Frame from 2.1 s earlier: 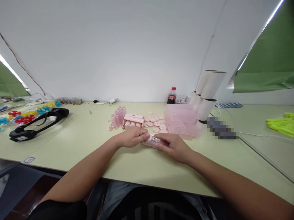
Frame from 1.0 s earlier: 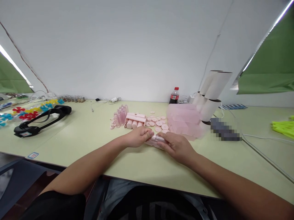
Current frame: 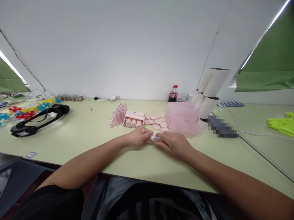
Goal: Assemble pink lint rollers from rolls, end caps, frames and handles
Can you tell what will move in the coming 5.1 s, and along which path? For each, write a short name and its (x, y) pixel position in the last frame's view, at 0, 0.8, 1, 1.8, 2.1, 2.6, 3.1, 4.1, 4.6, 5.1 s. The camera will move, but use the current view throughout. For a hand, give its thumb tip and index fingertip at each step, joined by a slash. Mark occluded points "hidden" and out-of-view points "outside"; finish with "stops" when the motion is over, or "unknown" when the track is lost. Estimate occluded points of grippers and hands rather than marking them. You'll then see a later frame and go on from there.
translucent pink roller handle: (156, 137) (156, 128) (157, 123) (150, 126) (151, 126) (152, 128) (152, 131) (149, 135) (144, 139) (153, 142)
pink roller frame with white roll: (154, 141) (154, 139) (154, 139) (153, 139) (162, 135) (165, 125) (164, 126) (163, 127) (160, 129) (166, 120)
left hand: (157, 132)/(146, 140) (150, 122)/(140, 132) (145, 118)/(139, 129) (153, 130)/(150, 128) (152, 134)/(149, 131) (155, 136)/(151, 132) (155, 132)/(153, 138) (155, 133)/(149, 140) (156, 135)/(149, 141) (160, 133)/(160, 137)
right hand: (156, 143)/(157, 139) (170, 121)/(160, 128) (170, 124)/(167, 124) (155, 141)/(151, 133) (159, 136)/(156, 127) (167, 124)/(163, 120) (166, 126)/(164, 118) (162, 130)/(162, 118) (159, 133)/(160, 119) (164, 135)/(159, 136)

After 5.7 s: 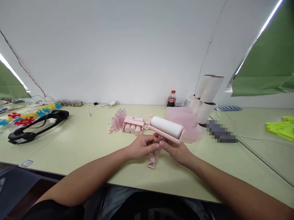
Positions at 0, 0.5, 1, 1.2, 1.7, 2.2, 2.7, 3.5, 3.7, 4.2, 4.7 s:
translucent pink roller handle: (156, 153) (157, 146) (162, 145) (162, 146) (158, 149) (158, 151) (152, 160) (158, 146) (158, 145) (159, 139) (147, 114)
pink roller frame with white roll: (166, 130) (169, 124) (176, 128) (175, 130) (167, 134) (163, 136) (144, 147) (146, 125) (148, 123) (151, 122) (154, 113)
translucent pink roller cover: hidden hidden hidden hidden (180, 115) (177, 116) (124, 83) (142, 113) (146, 117) (150, 118) (154, 110)
left hand: (162, 146)/(161, 150) (164, 141)/(162, 137) (168, 126)/(172, 119) (176, 118)/(175, 115) (179, 122)/(181, 114) (176, 121)/(178, 115) (112, 91)/(114, 89) (132, 115)/(134, 110) (138, 120)/(139, 115) (156, 152)/(166, 149) (168, 128)/(173, 126)
right hand: (160, 142)/(154, 136) (154, 148)/(149, 139) (160, 152)/(157, 151) (159, 154)/(156, 149) (158, 157)/(157, 158) (157, 158)/(156, 158) (154, 170)/(154, 168) (156, 150)/(153, 148) (157, 148)/(152, 146) (159, 139)/(154, 145) (168, 136)/(159, 144)

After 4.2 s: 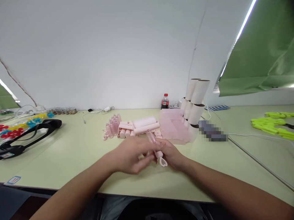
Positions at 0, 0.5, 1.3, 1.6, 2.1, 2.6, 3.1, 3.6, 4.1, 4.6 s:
translucent pink roller handle: (154, 143) (141, 118) (131, 98) (124, 101) stops
pink roller frame with white roll: (146, 126) (148, 117) (132, 106) (125, 108) stops
translucent pink roller cover: (145, 122) (147, 114) (132, 108) (125, 110) stops
left hand: (150, 156)/(160, 153) (160, 131)/(165, 130) (130, 94)/(130, 88) (123, 97)/(123, 92) (123, 99)/(121, 94) (127, 95)/(122, 87) (151, 134)/(155, 131) (161, 147)/(164, 134) (161, 150)/(164, 137) (163, 150)/(161, 130)
right hand: (154, 143)/(150, 149) (161, 139)/(153, 148) (144, 165)/(140, 161) (145, 167)/(140, 164) (145, 168)/(141, 164) (144, 168)/(140, 165) (152, 148)/(151, 151) (189, 149)/(186, 134) (181, 148)/(179, 134) (181, 150)/(181, 143)

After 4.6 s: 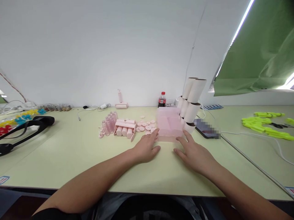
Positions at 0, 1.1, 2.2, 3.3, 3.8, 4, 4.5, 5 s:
white lint paper roll: (197, 91) (197, 91) (197, 91) (204, 83) (159, 134) (157, 137) (155, 136) (153, 138)
left hand: (159, 148)/(158, 128) (160, 147)/(160, 128) (142, 135)/(145, 136) (149, 145)/(151, 144) unknown
right hand: (176, 147)/(176, 140) (177, 159)/(177, 156) (168, 126)/(168, 132) (195, 87)/(216, 73) (154, 139)/(160, 124) (154, 144)/(158, 127) (153, 140)/(154, 127) (150, 143)/(149, 129)

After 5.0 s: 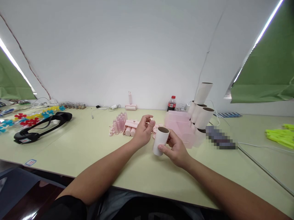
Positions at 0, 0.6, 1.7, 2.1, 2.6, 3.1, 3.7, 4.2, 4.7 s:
round pink end cap: (151, 123) (155, 127) (159, 127) (159, 127) (159, 127) (161, 128) hidden hidden hidden
left hand: (154, 119)/(153, 118) (157, 123)/(155, 126) (158, 126)/(157, 127) (157, 126)/(158, 128) (158, 128)/(159, 129) (160, 128)/(161, 132) (165, 152)/(168, 148) unknown
right hand: (158, 146)/(158, 132) (155, 145)/(155, 137) (157, 142)/(156, 133) (157, 142)/(156, 133) (157, 141)/(156, 134) (159, 140)/(160, 129) (166, 138)/(169, 127) stops

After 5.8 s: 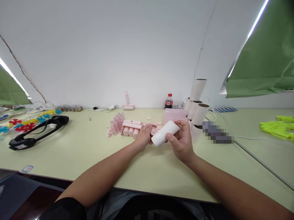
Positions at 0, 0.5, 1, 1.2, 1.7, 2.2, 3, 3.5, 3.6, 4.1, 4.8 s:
white lint paper roll: (165, 133) (167, 129) (166, 127) (166, 127) (162, 128) (160, 138) (163, 133) (162, 132) (163, 132) (160, 133) (159, 138)
round pink end cap: hidden (179, 124) (179, 123) (178, 123) (174, 125) (165, 146) (166, 141) (169, 135) (170, 134) hidden hidden
pink plastic roller frame: (132, 123) (132, 123) (132, 123) (132, 123) (132, 123) (132, 123) (127, 124) (135, 125) (135, 124) (147, 128) (153, 130)
left hand: (152, 124)/(156, 129) (152, 120)/(157, 128) (153, 122)/(154, 129) (152, 122)/(154, 129) (149, 121)/(153, 128) (148, 120)/(151, 128) (144, 126)/(147, 126) (131, 127)/(133, 128) (131, 124)/(133, 125) (147, 119)/(147, 123) (154, 123)/(153, 127)
right hand: (167, 133)/(174, 124) (168, 129)/(178, 122) (168, 129)/(178, 122) (167, 129)/(177, 121) (173, 126)/(174, 123) (163, 148)/(155, 127) (163, 140)/(163, 123) (168, 132)/(161, 125) (168, 132)/(161, 126) (169, 123)/(150, 133) (165, 125)/(147, 136)

